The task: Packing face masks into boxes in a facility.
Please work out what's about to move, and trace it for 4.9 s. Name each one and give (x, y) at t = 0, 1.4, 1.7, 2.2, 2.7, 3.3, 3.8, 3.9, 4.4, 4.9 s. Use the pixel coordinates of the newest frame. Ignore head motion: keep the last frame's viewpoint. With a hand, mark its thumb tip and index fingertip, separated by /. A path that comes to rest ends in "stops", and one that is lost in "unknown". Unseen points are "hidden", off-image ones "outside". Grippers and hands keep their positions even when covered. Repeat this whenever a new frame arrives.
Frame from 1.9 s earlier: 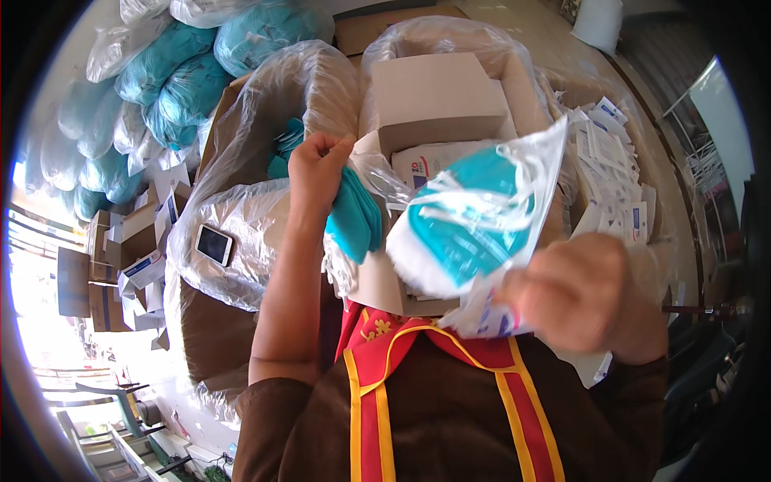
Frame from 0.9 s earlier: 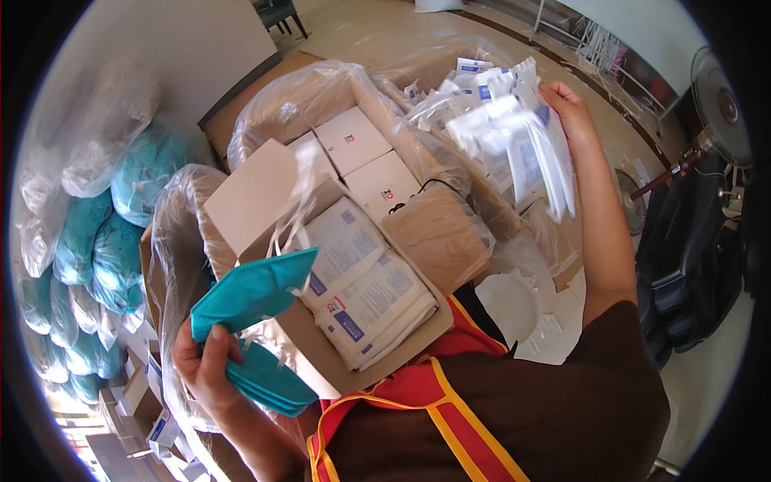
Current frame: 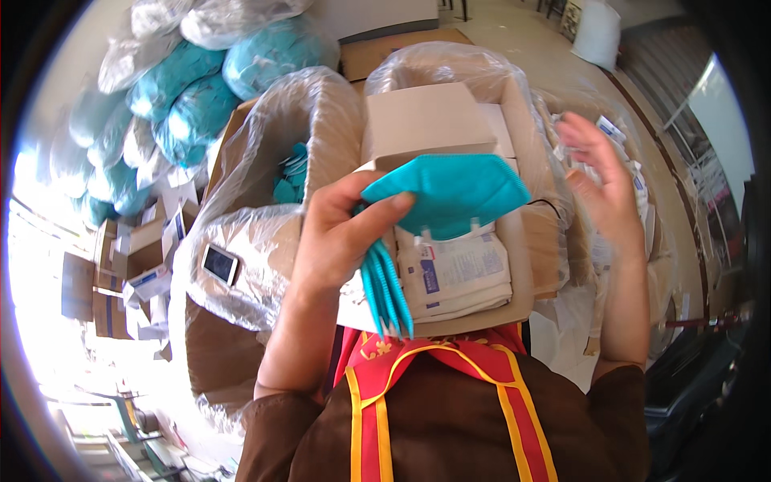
stack of teal face masks: (383, 287) (339, 282) (354, 278) (356, 285) (363, 290) (395, 290) (409, 291) (407, 289) (406, 290) (404, 301)
white printed mask packets: hidden (450, 203) (455, 221) (459, 238) (464, 268) (458, 255) (459, 249) (455, 246) (458, 236) (452, 262)
left hand: (403, 202)/(406, 194) (290, 197)/(305, 229) (315, 193)/(326, 224) (330, 199)/(334, 228) (364, 215)/(355, 235) (410, 220)/(407, 215) (418, 228)/(411, 227) (412, 225)/(404, 228) (416, 228)/(408, 228) (415, 225)/(415, 232)
right hand: (568, 165)/(570, 117) (453, 214)/(441, 181) (452, 221)/(436, 181) (451, 223)/(442, 194) (457, 255)/(456, 234) (468, 219)/(460, 203) (472, 228)/(477, 224) (476, 230)/(480, 227) (469, 242)/(481, 237) (435, 238)/(444, 235)

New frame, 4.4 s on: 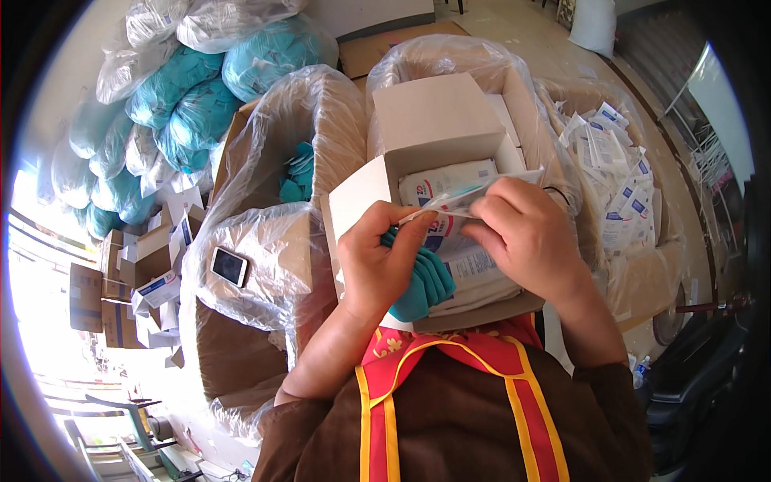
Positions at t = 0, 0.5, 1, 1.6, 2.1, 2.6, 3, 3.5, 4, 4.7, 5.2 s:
stack of teal face masks: (420, 281) (419, 292) (379, 255) (404, 285) (363, 244) (381, 303) (393, 321) (408, 329) (383, 262) (417, 261) (370, 256)
white printed mask packets: (467, 223) (464, 250) (482, 285) (464, 252) (482, 221) (469, 237) (483, 273) (480, 272) (590, 189) (610, 133) (610, 133)
teal face mask: hidden hidden (489, 281) hidden hidden hidden hidden hidden (420, 182) (464, 185) (398, 161)
teal face mask: hidden hidden hidden hidden (468, 219) hidden hidden hidden (412, 132) (445, 143) (464, 289)
left hand: (426, 218)/(419, 218) (425, 215)/(425, 222) (372, 172)/(376, 181) (414, 206)/(412, 213) (341, 161)/(345, 174) (409, 246)/(421, 219) (436, 276)/(437, 245) (436, 284)/(437, 237) (367, 179)/(361, 167) (429, 184)/(416, 175) (362, 167)/(363, 166)
right hand: (480, 227)/(492, 221) (446, 226)/(455, 222) (481, 359)/(478, 350) (447, 223)/(450, 215) (501, 294)/(515, 278) (481, 197)/(481, 190) (453, 241)/(457, 236) (504, 246)/(514, 217) (622, 205)/(620, 202) (568, 158)/(566, 135) (502, 252)/(500, 244)

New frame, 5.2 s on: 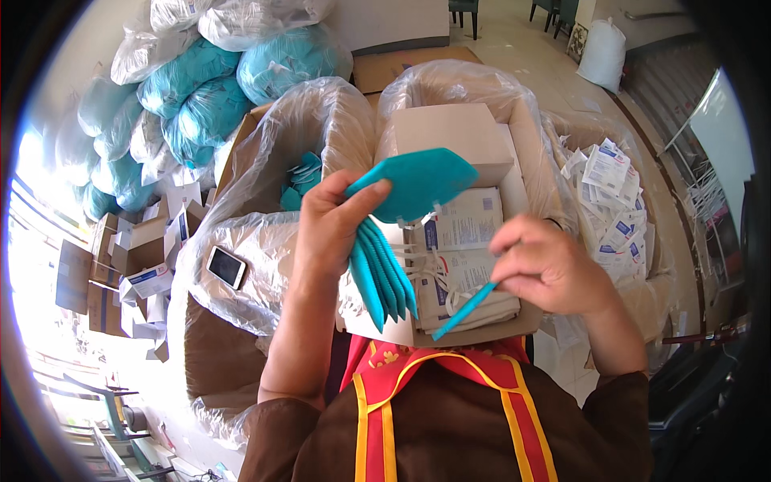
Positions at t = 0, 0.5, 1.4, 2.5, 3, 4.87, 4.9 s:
stack of teal face masks: (381, 271) (388, 243) (446, 193) (431, 157) (339, 140) (440, 326) (442, 327)
teal face mask: (416, 183) (455, 172) hidden hidden hidden hidden hidden
teal face mask: (467, 308) (473, 195) hidden hidden hidden hidden hidden
left hand: (382, 185)/(382, 184) (329, 151)/(356, 153) (448, 179)/(396, 143) (462, 205)/(449, 169) (336, 178)/(323, 137) (392, 318)/(425, 295) (393, 317)/(426, 294)
right hand: (505, 277)/(504, 268) (488, 181)/(496, 172) (465, 246)/(479, 136) (486, 233)/(485, 134) (455, 250)/(447, 248) (457, 295)/(447, 287) (454, 297)/(447, 294)

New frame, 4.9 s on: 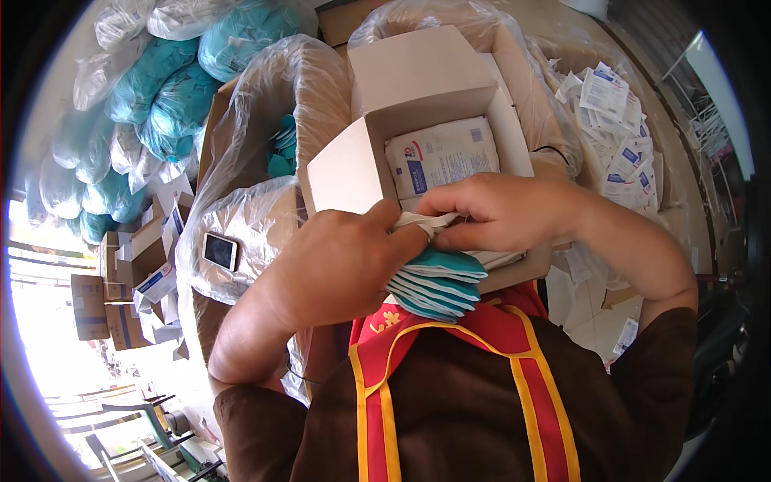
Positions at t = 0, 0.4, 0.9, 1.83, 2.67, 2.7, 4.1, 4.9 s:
stack of teal face masks: (434, 280) (419, 283) (438, 291) (335, 237) (391, 275) (393, 273) (421, 283) (364, 247)
left hand: (378, 275)/(410, 244) (369, 287)/(400, 249) (375, 288)/(409, 262) (304, 249)/(312, 206) (374, 288)/(394, 264) (377, 291)/(396, 268) (389, 294)/(428, 277) (341, 257)/(336, 221)
right hand: (442, 244)/(435, 240) (482, 239)/(494, 224) (460, 259)/(458, 259) (542, 279)/(568, 264) (493, 176)/(489, 195) (484, 175)/(480, 194) (439, 225)/(456, 244) (538, 296)/(555, 282)

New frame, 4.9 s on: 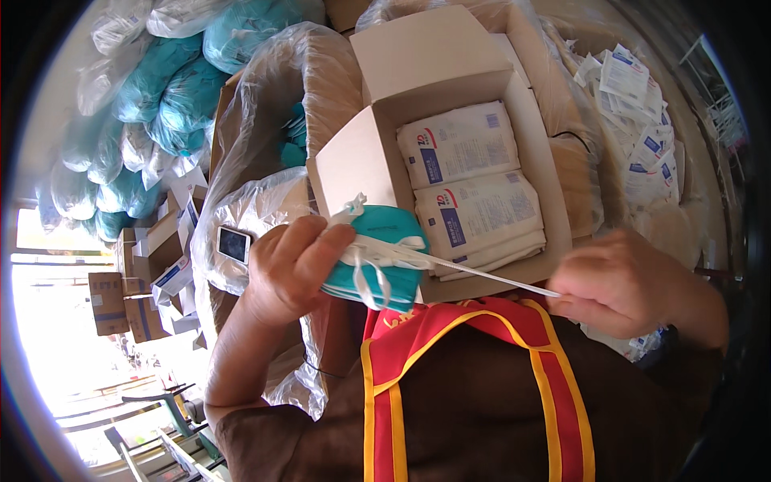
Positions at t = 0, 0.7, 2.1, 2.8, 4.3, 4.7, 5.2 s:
stack of teal face masks: (373, 255) (395, 294) (411, 274) (417, 264) (351, 231) (326, 207) (262, 174)
left hand: (352, 260)/(344, 226) (365, 290)/(379, 285) (384, 273)/(386, 243) (379, 268)/(393, 234) (336, 241)/(325, 200) (307, 220)/(307, 184) (250, 201)/(247, 182)
right hand: (555, 313)/(575, 298) (545, 176)/(543, 190) (452, 273)/(452, 253) (464, 267)/(471, 263) (557, 313)/(571, 301) (601, 315)/(600, 315) (655, 300)/(649, 309)

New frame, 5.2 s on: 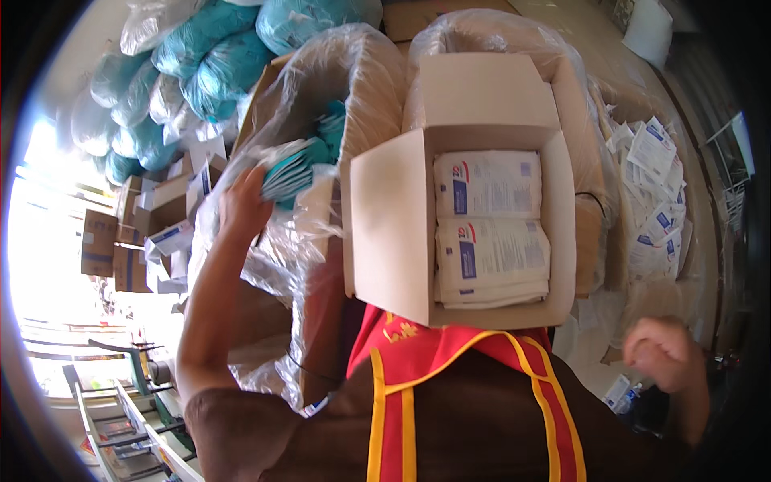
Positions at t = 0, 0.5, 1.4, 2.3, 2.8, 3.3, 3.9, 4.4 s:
stack of teal face masks: (289, 171) (415, 274) (299, 188) (224, 200) (266, 101) (302, 98) (339, 138) (420, 304)
left hand: (271, 196)/(273, 176) (396, 275)/(427, 269) (284, 205)/(282, 178) (275, 182)/(315, 134) (250, 149)/(307, 106) (273, 152)/(304, 95) (271, 151)/(308, 115) (372, 289)/(391, 254)
right hand: (637, 348)/(631, 356) (528, 227)/(528, 245) (638, 305)/(637, 310) (425, 182)/(414, 214) (448, 260)/(425, 303) (425, 322)/(412, 332) (460, 256)/(455, 261) (522, 303)/(522, 321)

